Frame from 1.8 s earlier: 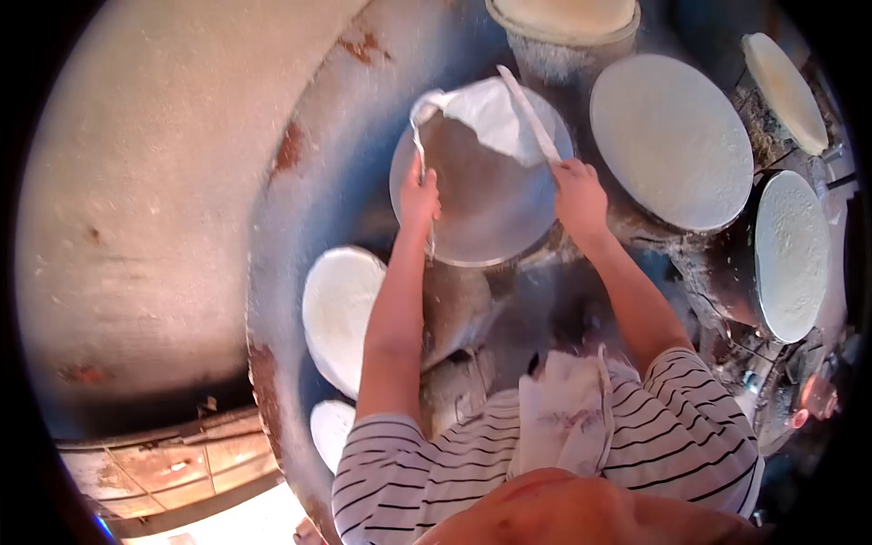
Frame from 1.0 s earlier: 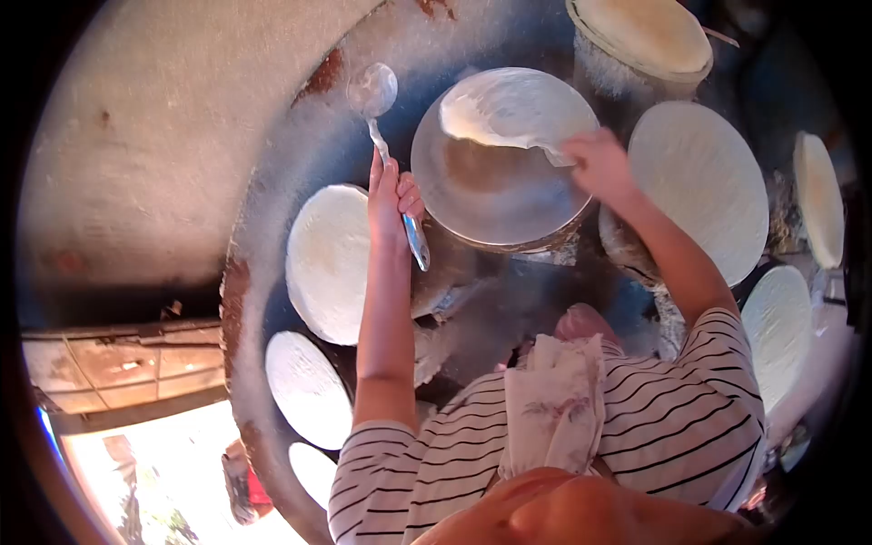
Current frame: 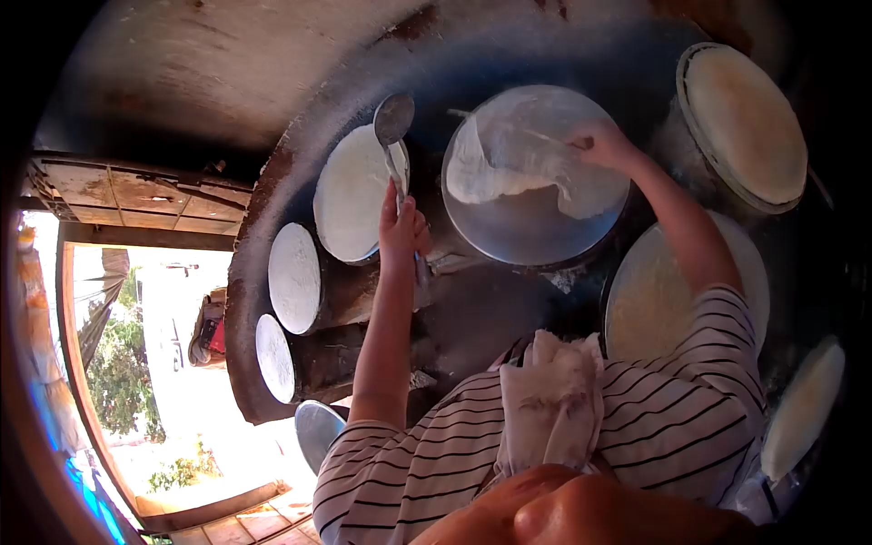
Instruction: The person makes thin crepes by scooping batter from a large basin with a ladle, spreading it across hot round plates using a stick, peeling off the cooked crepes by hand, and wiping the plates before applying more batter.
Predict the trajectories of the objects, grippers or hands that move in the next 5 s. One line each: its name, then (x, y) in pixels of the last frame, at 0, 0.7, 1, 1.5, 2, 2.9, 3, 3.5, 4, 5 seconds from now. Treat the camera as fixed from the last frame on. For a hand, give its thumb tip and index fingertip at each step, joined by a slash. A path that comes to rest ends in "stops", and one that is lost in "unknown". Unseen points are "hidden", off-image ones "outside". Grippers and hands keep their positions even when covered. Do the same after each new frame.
metal ladle: (396, 180) (399, 163) (468, 170) (305, 282) (348, 266) (468, 241) (464, 247) (459, 310) (276, 439) hidden
long flat wooden spreading stick: (525, 132) (567, 167) (587, 199) (455, 264) (515, 280) (557, 285) (563, 291) (576, 268) (367, 342) (339, 127)
left hand: (404, 205)/(391, 185) (394, 206)/(400, 177) (461, 192)/(467, 167) (320, 297)/(310, 258) (366, 295)/(354, 251) (468, 245)/(470, 231) (470, 244)/(466, 241) (461, 308)/(454, 324) (284, 440)/(294, 449) (316, 206)/(312, 202)
right hand: (580, 164)/(566, 150) (635, 185)/(617, 168) (651, 238)/(642, 222) (458, 285)/(465, 268) (513, 312)/(517, 299) (571, 329)/(576, 313) (571, 340)/(578, 324) (569, 312)/(575, 294) (412, 365)/(406, 350) (376, 129)/(377, 119)

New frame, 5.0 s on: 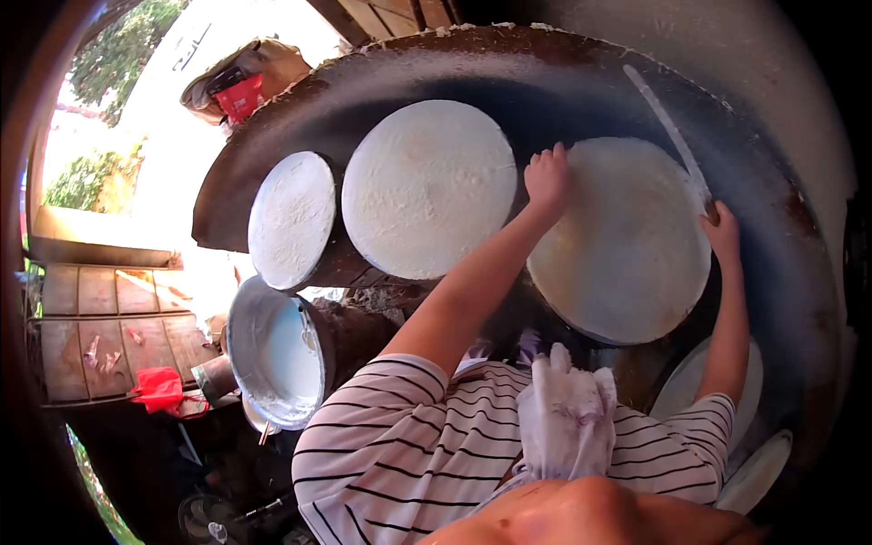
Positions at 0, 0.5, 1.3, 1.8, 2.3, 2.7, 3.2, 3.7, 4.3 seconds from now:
long flat wooden spreading stick: (676, 142) (745, 180) (426, 71) (403, 81) (384, 91) (362, 95) (509, 53) (312, 64) (267, 152)
thin round crepe: (620, 240) (635, 231) (429, 190) (428, 188) (430, 188) (426, 182) (476, 204) (269, 212) (299, 222)
left hand: (564, 167)/(559, 151) (578, 176)/(574, 177) (344, 172)/(347, 176) (349, 166)/(347, 154) (354, 161)/(350, 165) (354, 162)/(349, 170) (374, 242)/(376, 215) (207, 218)/(207, 223) (261, 208)/(260, 208)
right hand: (702, 216)/(713, 212) (725, 230)/(734, 233) (473, 106)/(482, 95) (461, 104)/(466, 97) (444, 101)/(445, 97) (423, 103)/(420, 101) (523, 92)/(520, 86) (328, 122)/(335, 110) (306, 159)/(307, 151)

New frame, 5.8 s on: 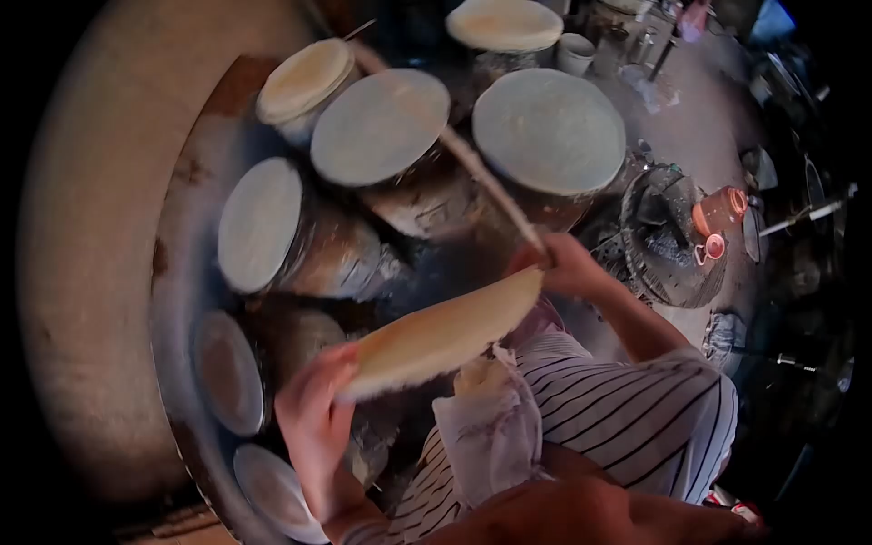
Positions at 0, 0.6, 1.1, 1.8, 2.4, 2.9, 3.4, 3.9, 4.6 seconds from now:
long flat wooden spreading stick: (463, 153) (594, 66) (631, 52) outside (559, 15) (537, 28) (571, 30) (477, 37) (393, 143)
dark wiping cloth: hidden hidden hidden hidden hidden hidden (668, 193) (616, 116) (487, 169)
thin round crepe: (439, 335) (547, 153) (567, 140) (497, 11) (505, 33) stops
left hand: (352, 386)/(351, 367) (524, 88)/(518, 85) (543, 71)/(544, 64) outside (470, 37)/(474, 30) (536, 99)/(547, 102) (596, 106)/(609, 107) (535, 131)/(546, 126) (475, 185)/(483, 171)
right hand: (526, 282)/(519, 266) (608, 110)/(616, 111) (624, 107)/(624, 92) outside (550, 40)/(548, 39) (616, 140)/(626, 138) (676, 194)/(677, 194) (615, 126)/(622, 118) (501, 167)/(492, 162)

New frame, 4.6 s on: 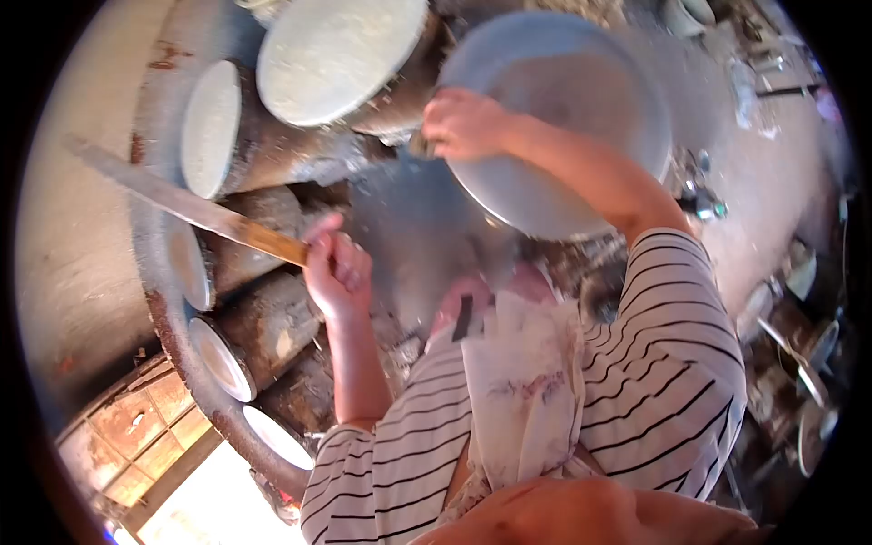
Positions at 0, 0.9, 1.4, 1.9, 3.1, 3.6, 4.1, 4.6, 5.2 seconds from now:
long flat wooden spreading stick: (198, 211) (194, 330) (202, 451) (187, 420) (255, 477) (259, 489) (322, 527) (330, 531) (310, 522)
dark wiping cloth: (424, 142) (331, 272) (186, 228) (193, 312) (246, 390) (214, 354) (256, 431) (309, 472) (282, 440)
left hand: (320, 238)/(336, 219) (250, 344)/(252, 330) (226, 429)/(221, 420) (202, 394)/(199, 386) (252, 443)/(247, 439) (265, 464)/(259, 458) (315, 498)/(311, 493) (320, 503)/(316, 499) (316, 500)/(308, 496)
right hand: (440, 149)/(433, 135) (334, 283)/(334, 265) (182, 238)/(183, 227) (194, 312)/(193, 310) (245, 384)/(243, 385) (216, 363)/(213, 359) (255, 438)/(253, 433) (311, 470)/(311, 470) (292, 443)/(287, 445)

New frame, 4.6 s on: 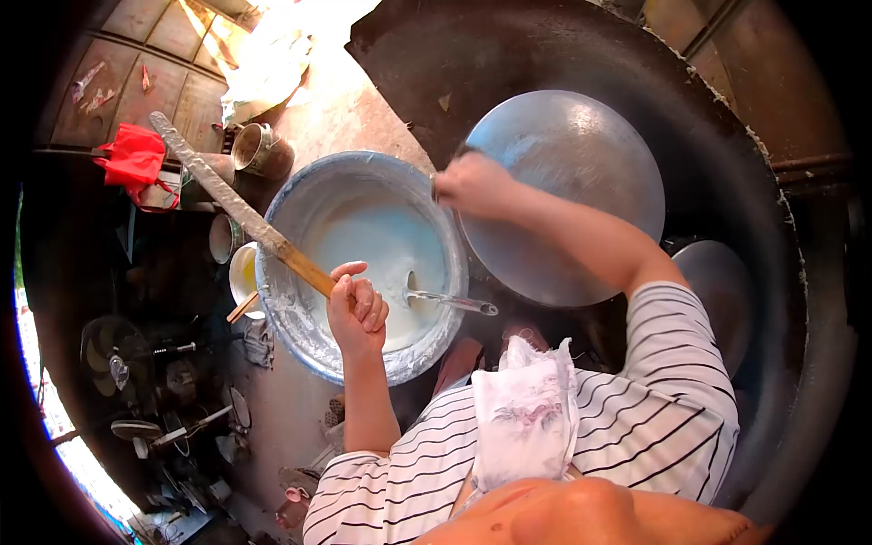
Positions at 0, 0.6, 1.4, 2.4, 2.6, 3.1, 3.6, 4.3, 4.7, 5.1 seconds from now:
metal ladle: (444, 298) (444, 298) (444, 298) (444, 298) (444, 298) (444, 298) (444, 298) (422, 312) (352, 287) (381, 252)
long flat wooden spreading stick: (248, 218) (291, 201) (292, 195) (270, 260) (272, 309) outside outside (484, 378) (419, 326) (417, 317)
dark wiping cloth: (452, 169) (541, 289) (472, 202) (552, 301) (520, 370) (361, 534) hidden hidden hidden hidden
left hand: (342, 275)/(359, 262) (353, 290)/(378, 287) (377, 301)/(396, 299) (319, 347)/(336, 350) (327, 381)/(344, 387) outside outside/(409, 544) (426, 316)/(405, 288) (350, 291)/(353, 280) (377, 268)/(382, 248)
right hand: (448, 201)/(450, 192) (512, 304)/(520, 305) (442, 233)/(441, 227) (527, 294)/(538, 303) (543, 387)/(544, 375) (360, 535)/(369, 539) outside (498, 440)/(504, 419) (428, 357)/(432, 354) (421, 363)/(426, 354)

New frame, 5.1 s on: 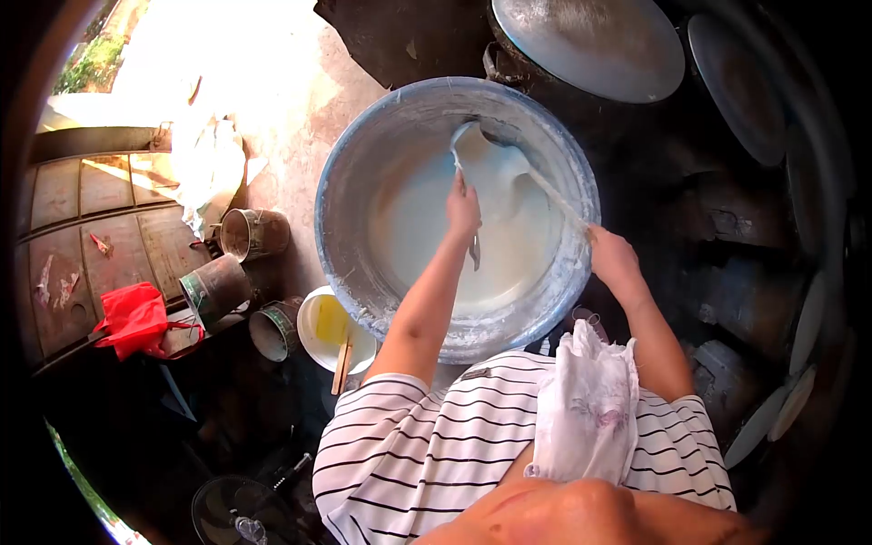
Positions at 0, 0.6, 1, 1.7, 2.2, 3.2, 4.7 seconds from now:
metal ladle: (463, 188) (531, 223) hidden (606, 265) hidden (825, 188) (815, 167)
long flat wooden spreading stick: (559, 202) (585, 252) (797, 377) (666, 298) (794, 284) (825, 245) (831, 218)
left hand: (476, 197)/(465, 179) (527, 214)/(525, 233) unknown
right hand: (598, 240)/(591, 233) (603, 271)/(592, 271) (771, 389)/(747, 384) (680, 331)/(661, 319) (772, 319)/(779, 313) (809, 257)/(816, 252) (823, 249)/(825, 237)

